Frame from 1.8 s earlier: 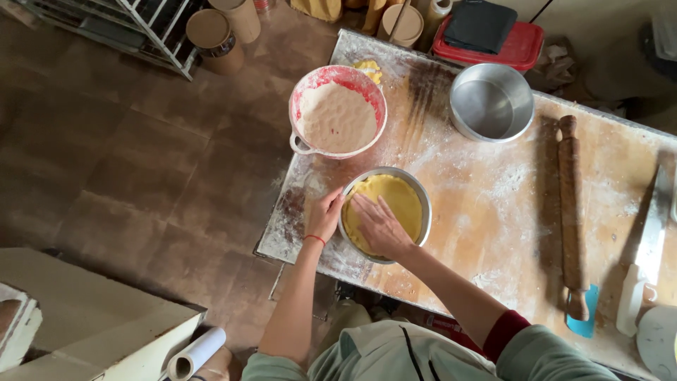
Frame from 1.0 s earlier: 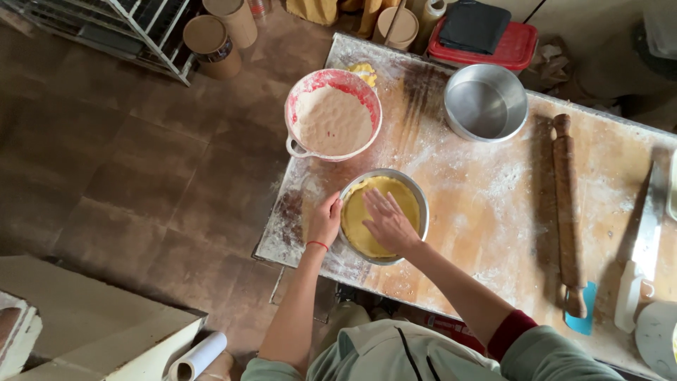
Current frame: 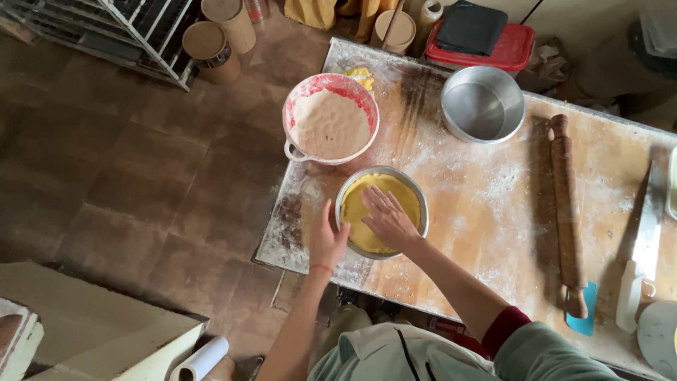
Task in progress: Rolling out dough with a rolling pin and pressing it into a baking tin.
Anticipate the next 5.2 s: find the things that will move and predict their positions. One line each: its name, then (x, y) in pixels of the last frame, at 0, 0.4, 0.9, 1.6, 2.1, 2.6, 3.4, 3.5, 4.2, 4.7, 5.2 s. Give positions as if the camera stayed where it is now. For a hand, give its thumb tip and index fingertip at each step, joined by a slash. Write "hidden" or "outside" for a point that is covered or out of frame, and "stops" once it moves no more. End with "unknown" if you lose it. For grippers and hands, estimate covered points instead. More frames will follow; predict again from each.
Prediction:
left hand: (347, 223)/(330, 200) (341, 208)/(342, 185) (369, 206)/(366, 179) (381, 218)/(374, 182) (393, 211)/(391, 180) (393, 214)/(401, 184) (349, 199)/(344, 170) (345, 202)/(340, 173) (346, 218)/(341, 208) (343, 210)/(341, 200) (344, 209)/(344, 189)
right hand: (363, 222)/(363, 194) (360, 215)/(360, 187) (378, 198)/(372, 176) (415, 193)/(409, 177) (413, 189)/(404, 174) (416, 193)/(412, 171) (419, 193)/(418, 173) (415, 194)/(415, 175) (378, 229)/(378, 209) (354, 226)/(345, 211) (388, 215)/(379, 192)

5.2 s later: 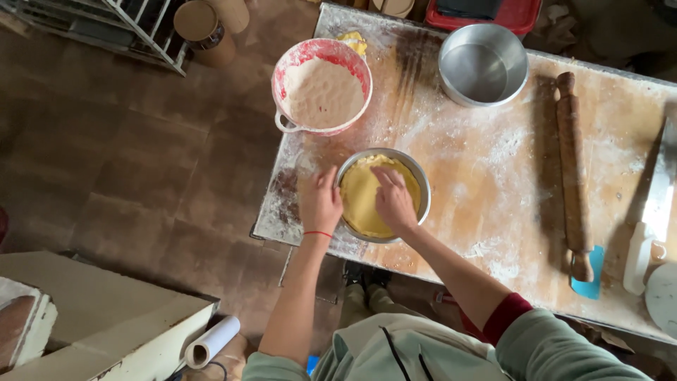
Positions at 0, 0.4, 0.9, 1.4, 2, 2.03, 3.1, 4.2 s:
left hand: (337, 189)/(335, 169) (368, 185)/(366, 162) (377, 195)/(375, 173) (388, 201)/(379, 168) (395, 207)/(383, 169) (395, 207)/(383, 169) (384, 184)/(393, 171) (381, 184)/(399, 177)
right hand: (382, 193)/(371, 170) (376, 181)/(369, 158) (388, 193)/(381, 170) (385, 165)/(389, 150) (384, 154)/(385, 148) (384, 155)/(385, 148) (405, 180)/(410, 177) (408, 181)/(417, 182)

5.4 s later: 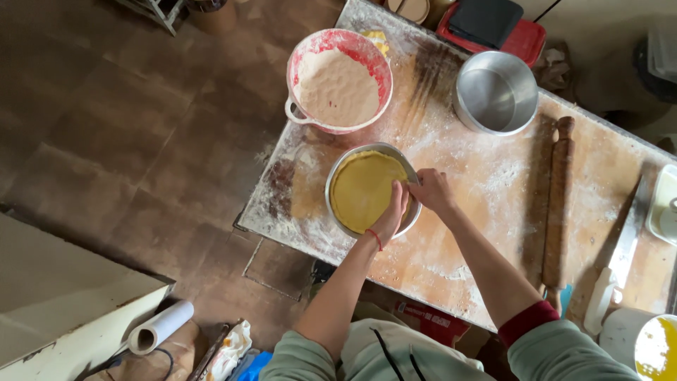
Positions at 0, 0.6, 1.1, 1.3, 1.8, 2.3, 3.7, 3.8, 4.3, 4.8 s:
left hand: (394, 185)/(405, 183) (398, 185)/(408, 183) (396, 185)/(400, 200) (393, 181)/(403, 182) (390, 179)/(397, 177) (384, 178)/(400, 181) (393, 176)/(404, 177) (389, 175)/(398, 175) (392, 177)/(396, 177) (398, 186)/(407, 186)
right hand: (408, 186)/(414, 184) (407, 183)/(415, 183) (411, 202)/(411, 191) (413, 187)/(415, 184) (414, 182)/(416, 179) (415, 186)/(420, 182) (414, 190)/(418, 186) (414, 183)/(419, 177) (416, 186)/(419, 182) (420, 196)/(422, 190)

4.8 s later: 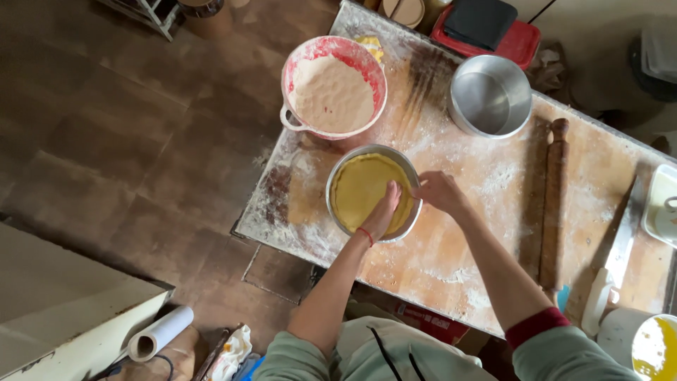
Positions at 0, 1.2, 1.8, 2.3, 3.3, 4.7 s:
left hand: (391, 184)/(401, 184) (385, 176)/(400, 178) (391, 190)/(408, 201) (398, 193)/(406, 195) (392, 191)/(402, 187) (410, 231)/(404, 208)
right hand: (414, 194)/(416, 188) (408, 195)/(409, 190) (414, 202)/(418, 204) (414, 201)/(419, 197) (414, 193)/(419, 189) (420, 208)/(405, 201)

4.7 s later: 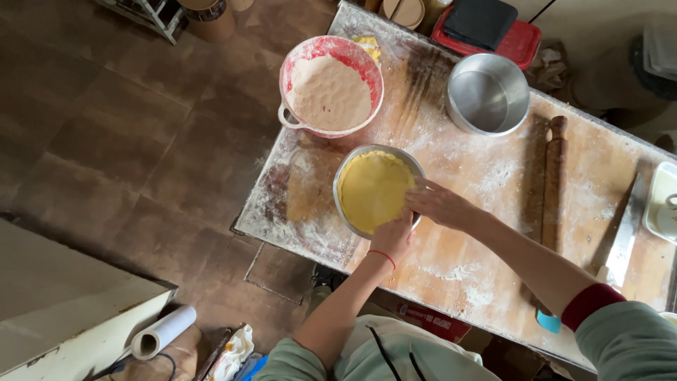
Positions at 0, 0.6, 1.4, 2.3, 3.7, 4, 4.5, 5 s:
left hand: (412, 231)/(406, 208) (381, 193)/(377, 163) (376, 196)/(372, 167) (336, 192)/(332, 179) (368, 241)/(369, 237) (354, 236)/(359, 233) (369, 244)/(373, 237) (381, 242)/(380, 233)
right hand: (422, 208)/(406, 201) (395, 183)/(384, 158) (382, 178)/(376, 152) (350, 203)/(344, 174) (390, 246)/(383, 226) (399, 239)/(391, 219) (393, 236)/(383, 228) (402, 222)/(391, 214)

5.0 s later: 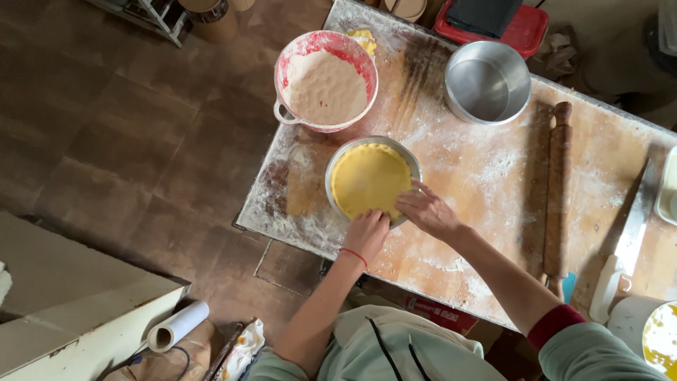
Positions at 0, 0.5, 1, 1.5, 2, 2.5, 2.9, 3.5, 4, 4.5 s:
left hand: (385, 232)/(384, 223) (379, 231)/(378, 227) (373, 231)/(374, 227) (368, 194)/(371, 163) (370, 179)/(367, 149) (372, 181)/(367, 149) (337, 189)/(331, 169) stops
right hand: (407, 211)/(395, 203) (398, 226)/(388, 217) (396, 222)/(391, 215) (385, 194)/(381, 170) (379, 173)/(373, 145) (382, 177)/(375, 151) (361, 184)/(365, 157) (363, 181)/(347, 158) (359, 178)/(350, 153) (356, 211)/(340, 198)

